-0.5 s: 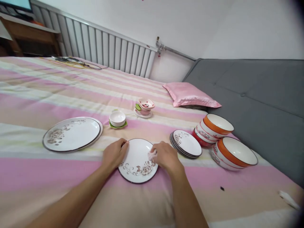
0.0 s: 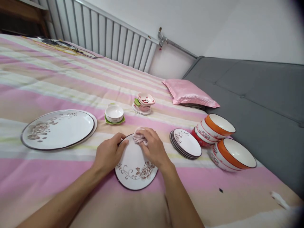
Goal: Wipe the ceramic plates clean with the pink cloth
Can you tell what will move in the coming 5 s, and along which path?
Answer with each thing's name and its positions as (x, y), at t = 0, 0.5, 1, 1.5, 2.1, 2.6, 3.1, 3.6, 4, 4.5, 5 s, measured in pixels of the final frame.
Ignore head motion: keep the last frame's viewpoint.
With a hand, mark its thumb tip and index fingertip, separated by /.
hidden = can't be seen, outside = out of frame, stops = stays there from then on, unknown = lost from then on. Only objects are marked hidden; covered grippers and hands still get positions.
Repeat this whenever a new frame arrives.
round white floral plate: (136, 162) (131, 149) (140, 146) (142, 147) (145, 149) (142, 150) (141, 151) (144, 147) (144, 146) (142, 143) (136, 159)
pink cloth: (139, 136) (147, 135) (157, 134) (127, 148) (162, 141) (156, 144) (144, 148) (157, 138) (160, 138) (157, 138) (143, 146)
left hand: (127, 140)/(126, 140) (127, 145)/(130, 138) (131, 149)/(133, 152) unknown
right hand: (143, 142)/(137, 132) (150, 140)/(142, 128) (157, 139)/(149, 129) (135, 156)/(117, 156) (158, 147)/(154, 140) (145, 157)/(148, 141) (146, 138)/(142, 146) (166, 126)/(155, 134) (171, 126)/(158, 133) (161, 129)/(159, 127) (143, 142)/(140, 135)

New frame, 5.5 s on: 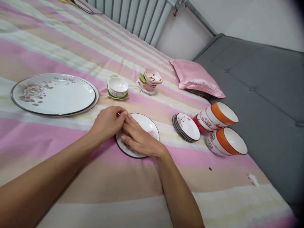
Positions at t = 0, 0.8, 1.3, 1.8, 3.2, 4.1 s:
round white floral plate: (138, 135) (137, 135) (136, 136) (136, 138) (135, 143) (133, 136)
pink cloth: (151, 134) (148, 125) (147, 132) (148, 118) (129, 121) (138, 130)
left hand: (127, 113)/(127, 115) (128, 115)/(128, 116) (130, 117)/(129, 117) (131, 116)/(130, 115) (136, 114)/(138, 104) (126, 108)/(123, 108)
right hand: (120, 138)/(113, 122) (149, 125)/(143, 116) (147, 128)/(147, 116) (158, 112)/(160, 112) (139, 121)/(143, 110) (135, 140)/(138, 119)

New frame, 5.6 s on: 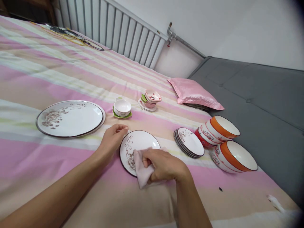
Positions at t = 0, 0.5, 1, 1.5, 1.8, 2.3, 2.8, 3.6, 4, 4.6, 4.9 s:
round white floral plate: (140, 153) (140, 154) (140, 154) (139, 158) (144, 129) (141, 159) stops
pink cloth: (143, 168) (155, 148) (153, 143) (160, 142) (172, 133) (171, 136) (140, 141) (135, 155) (135, 155) (139, 145) (150, 156)
left hand: (130, 127)/(128, 129) (130, 129)/(128, 130) (134, 137)/(130, 134) (141, 137)/(139, 142) (138, 131)/(142, 126) (150, 185)/(156, 172) (127, 135)/(124, 141) (122, 131)/(121, 137) (121, 131)/(121, 136) (121, 132)/(122, 138) (122, 133)/(122, 139)
right hand: (150, 183)/(146, 168) (156, 152)/(156, 145) (154, 143)/(152, 131) (162, 137)/(157, 125) (177, 127)/(180, 117) (172, 133)/(171, 120) (137, 144)/(138, 135) (119, 175)/(112, 158) (122, 169)/(111, 154) (139, 148)/(136, 135) (145, 148)/(147, 142)

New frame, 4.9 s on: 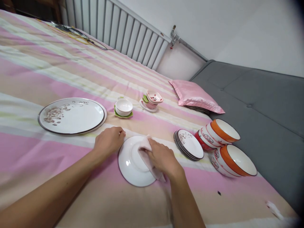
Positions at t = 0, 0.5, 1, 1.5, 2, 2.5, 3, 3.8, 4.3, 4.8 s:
pink cloth: (150, 156) (155, 176) (137, 174) (133, 169) (149, 145) (140, 142) (136, 149) (150, 151) (130, 151) (132, 153)
right hand: (145, 148)/(148, 142) (150, 169)/(157, 161) (135, 187)/(137, 163) (119, 166)/(129, 152) (150, 139)/(152, 134) (133, 152)/(134, 134) (143, 158)/(135, 155) (146, 148)/(144, 141) (128, 159)/(118, 150) (120, 159)/(116, 155)

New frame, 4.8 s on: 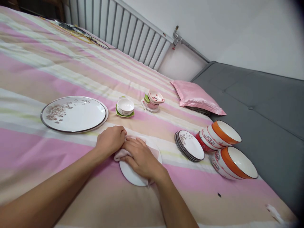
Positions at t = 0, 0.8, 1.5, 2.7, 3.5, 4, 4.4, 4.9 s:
pink cloth: (133, 152) (141, 150) (149, 158) (146, 165) (159, 163) (164, 157) (156, 146) (139, 150)
left hand: (124, 131)/(123, 137) (130, 131)/(129, 134) (153, 172)/(150, 151) (160, 188)/(159, 161) (159, 172)/(155, 146) (164, 164)/(165, 154) (154, 151)/(151, 141) (146, 165)/(141, 155)
right hand: (121, 158)/(117, 154) (136, 143)/(133, 135) unknown

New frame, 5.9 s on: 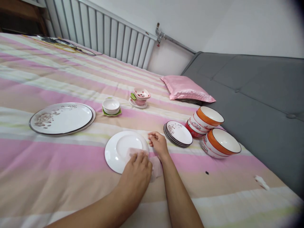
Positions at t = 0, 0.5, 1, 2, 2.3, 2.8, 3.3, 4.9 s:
pink cloth: (146, 163) (152, 167) (151, 162) (133, 141) (128, 144) (132, 164) (154, 153) (136, 155)
left hand: (147, 168)/(149, 163) (148, 163)/(155, 162) (142, 160)/(150, 154) (122, 142)/(122, 142) (119, 154)/(120, 154) (124, 176)/(131, 175) (150, 154)/(156, 146) (121, 159)/(124, 157)

